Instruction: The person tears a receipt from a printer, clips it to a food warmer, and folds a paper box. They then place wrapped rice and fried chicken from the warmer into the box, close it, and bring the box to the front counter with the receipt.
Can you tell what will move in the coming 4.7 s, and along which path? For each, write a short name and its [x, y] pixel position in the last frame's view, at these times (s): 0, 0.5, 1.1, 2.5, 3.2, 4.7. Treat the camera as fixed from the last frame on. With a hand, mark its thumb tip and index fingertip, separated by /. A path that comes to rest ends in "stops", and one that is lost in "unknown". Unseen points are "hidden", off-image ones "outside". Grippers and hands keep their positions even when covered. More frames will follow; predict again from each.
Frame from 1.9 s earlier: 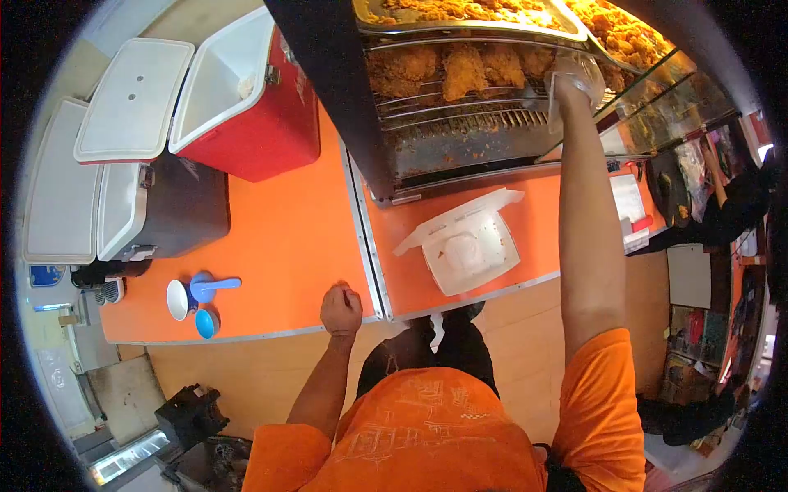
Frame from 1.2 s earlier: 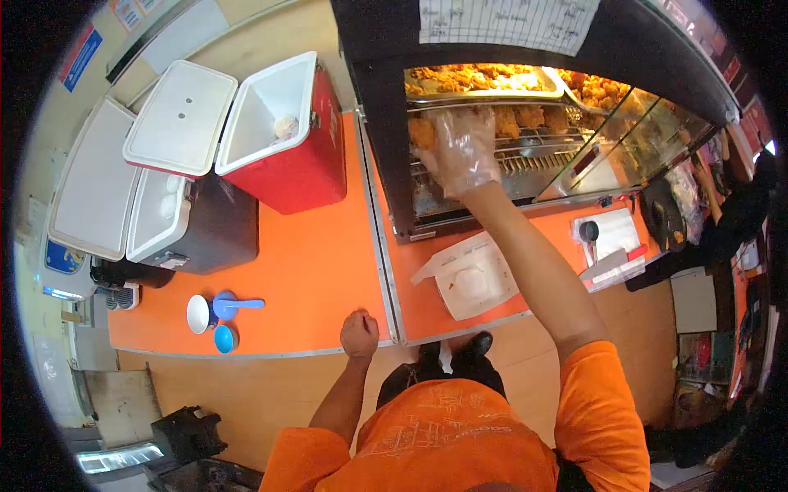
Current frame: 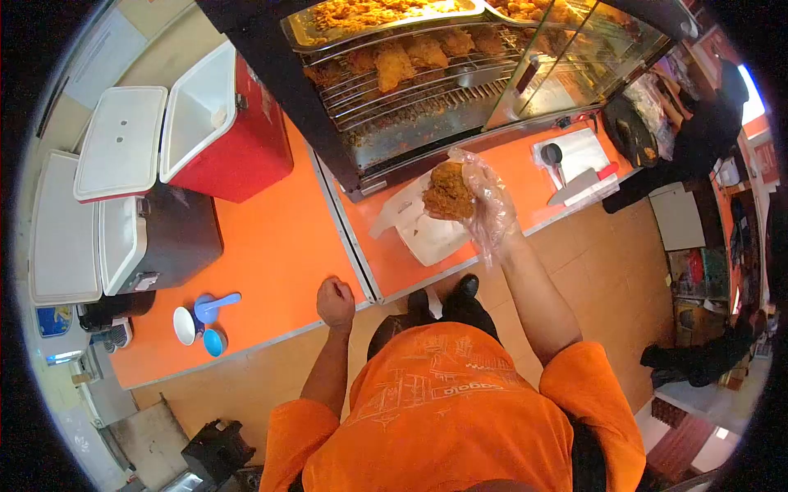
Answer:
broad fried chicken piece: [449, 192] [458, 186] [471, 202] [346, 77] stops
clear plastic bag: [488, 209] [484, 222] [490, 229] [386, 103] [433, 99] [484, 69]
left hand: [339, 280]/[337, 280] [339, 279]/[336, 281] [338, 279]/[336, 280] [334, 271]/[332, 272] [335, 270]/[330, 270] [327, 250]/[325, 254]
right hand: [472, 165]/[455, 153] [487, 173]/[455, 166] [489, 181]/[468, 178] [340, 65]/[361, 54] [385, 70]/[411, 53] [464, 41]/[469, 49]

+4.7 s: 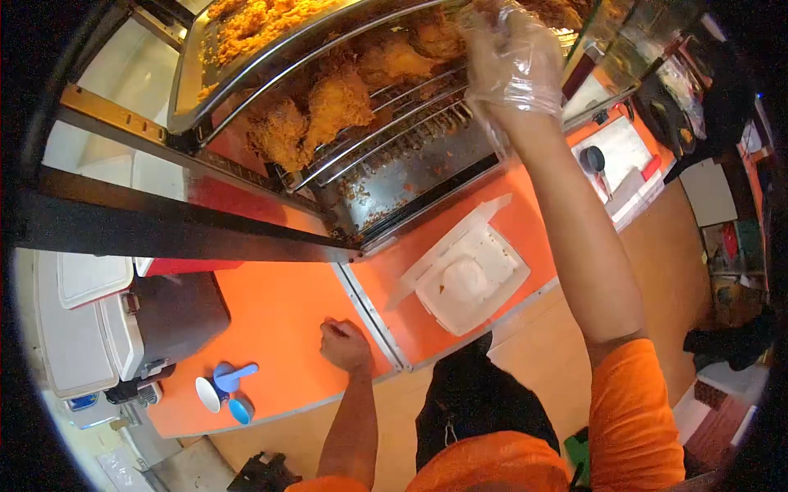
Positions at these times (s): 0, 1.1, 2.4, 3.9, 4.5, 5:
fried chicken drumstick: [490, 30] [510, 80] [490, 254] [488, 264] stops
clear plastic bag: [512, 68] [532, 152] [521, 288] [578, 448] [536, 417] [482, 180]
left hand: [339, 320]/[338, 324] [338, 323]/[336, 324] [339, 321]/[338, 325] [535, 413]/[538, 402] [445, 387]/[452, 383] [442, 315]/[427, 319]
right hand: [472, 24]/[481, 37] [549, 62]/[541, 49] [491, 263]/[501, 246] [619, 443]/[566, 459] [607, 402]/[562, 411] [480, 263]/[437, 194]

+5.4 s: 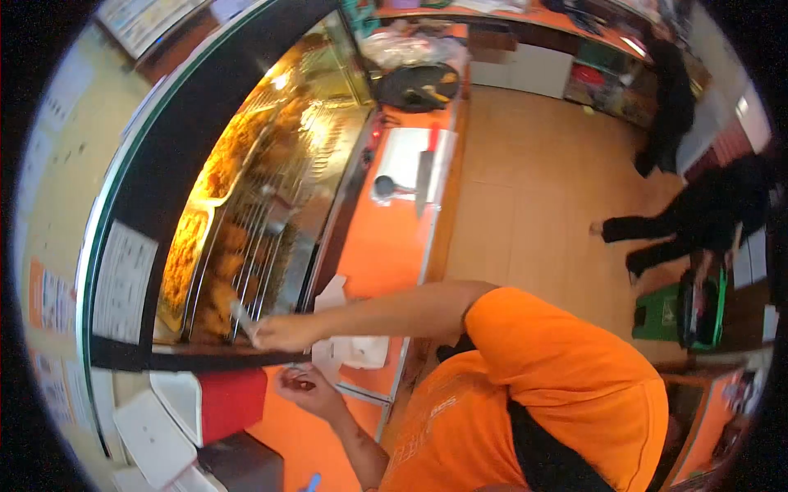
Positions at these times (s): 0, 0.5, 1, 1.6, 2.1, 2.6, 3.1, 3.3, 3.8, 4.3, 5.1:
white paper takeaway box: [356, 342] [356, 342] [356, 342] [356, 342] [359, 331] [371, 306] [375, 261] [380, 243] [380, 219] stops
clear plastic bag: [245, 322] [279, 323] [257, 341] [254, 362] stops
sliding glass door: [299, 178] [299, 178] [295, 159] [257, 263] stops
left hand: [304, 364]/[287, 365] [267, 336]/[266, 342] [254, 355]/[250, 357] [253, 371]/[251, 377] [352, 365]/[360, 369] [363, 336]/[362, 334] [366, 283]/[370, 291] [378, 264]/[387, 277] [433, 98]/[430, 102] [351, 11]/[344, 13] [352, 9]/[348, 10]
right hand: [255, 344]/[258, 345] [273, 355]/[260, 346] [278, 205]/[281, 192] [246, 335]/[243, 334] [384, 303]/[389, 292] [401, 275]/[405, 273] [445, 222]/[444, 223] [497, 219]/[498, 220] [485, 141]/[496, 145] [490, 111]/[488, 121] outside

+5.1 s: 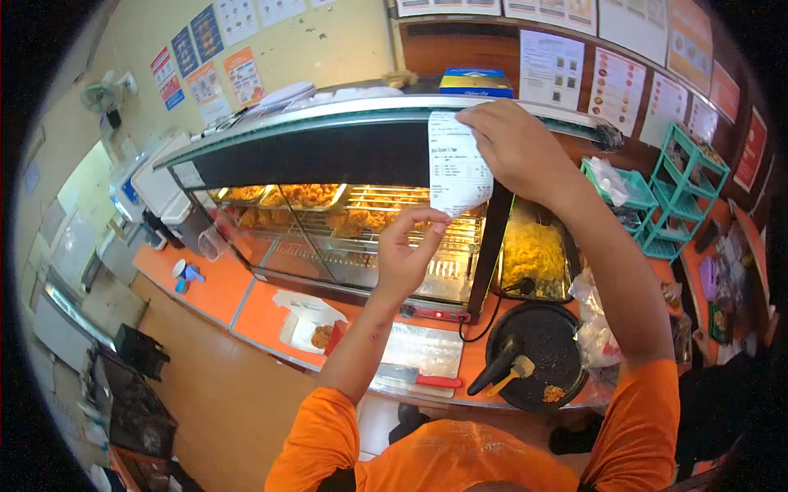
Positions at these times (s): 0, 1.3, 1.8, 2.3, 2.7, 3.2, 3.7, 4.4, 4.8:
white printed receipt: [458, 164] [452, 164] [454, 163] [453, 163] [450, 156] [463, 149] [463, 149] [468, 145] [458, 166]
left hand: [438, 220]/[438, 214] [432, 218]/[430, 208] [434, 217]/[427, 203] [447, 206]/[425, 185] [412, 275]/[403, 265] [279, 341]/[276, 337] [313, 349]/[316, 335] [284, 286]/[286, 281] [287, 280]/[291, 276]
right hand: [480, 132]/[466, 114] [485, 136]/[468, 115] [487, 139]/[467, 115] [486, 138]/[466, 113] [467, 144]/[460, 125] [414, 339]/[407, 333] [327, 353]/[326, 350] [486, 175]/[497, 162] [463, 193]/[469, 185]

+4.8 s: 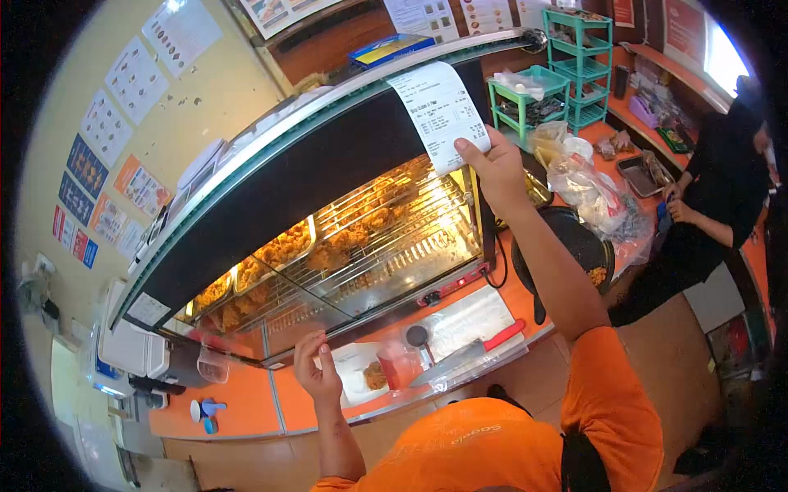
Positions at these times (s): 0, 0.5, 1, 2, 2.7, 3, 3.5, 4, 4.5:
white paper takeaway box: [366, 370] [366, 370] [366, 370] [338, 378] [331, 378] [332, 378] [334, 378] [352, 383] [349, 381]
white printed receipt: [442, 114] [437, 114] [435, 113] [430, 95] stops
left hand: [324, 341]/[325, 335] [318, 362]/[318, 356] [301, 371]/[299, 364] [328, 378]/[324, 357] [311, 354]/[304, 343] [312, 355]/[312, 352] [316, 358]/[314, 355] [343, 397]/[326, 381] [339, 390]/[329, 374]
right hand: [456, 138]/[453, 131] [451, 139]/[449, 135] [446, 140]/[445, 138] [354, 355]/[351, 348] [345, 338]/[345, 332] [346, 340]/[344, 339] [345, 344]/[346, 337] [385, 387]/[374, 372] [372, 374]/[365, 359]

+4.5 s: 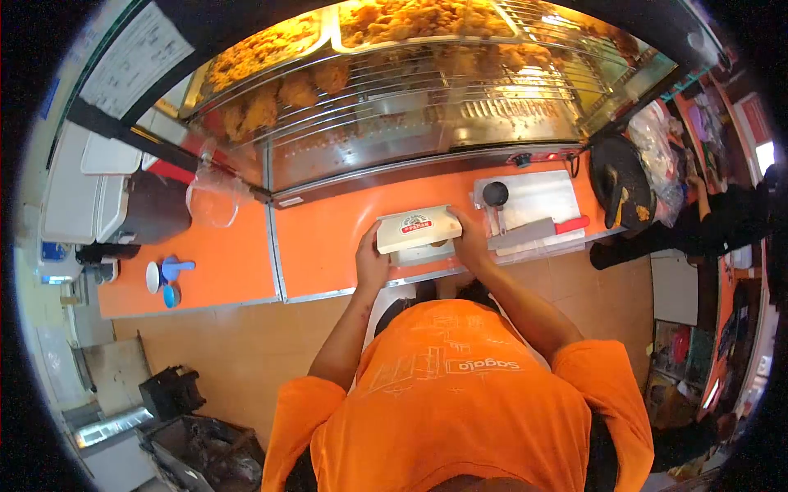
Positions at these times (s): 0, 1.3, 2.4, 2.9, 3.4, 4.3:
white paper takeaway box: [419, 232] [426, 239] [431, 236] stops
left hand: [390, 243]/[380, 219] [403, 265]/[391, 228] [424, 264]/[414, 224] [427, 269]/[418, 230] [433, 264]/[424, 231] [434, 267]/[426, 233]
right hand: [454, 228]/[449, 206] [451, 254]/[450, 221] [449, 259]/[436, 241] [445, 245]/[444, 221] [462, 261]/[456, 249] [449, 255]/[439, 239]

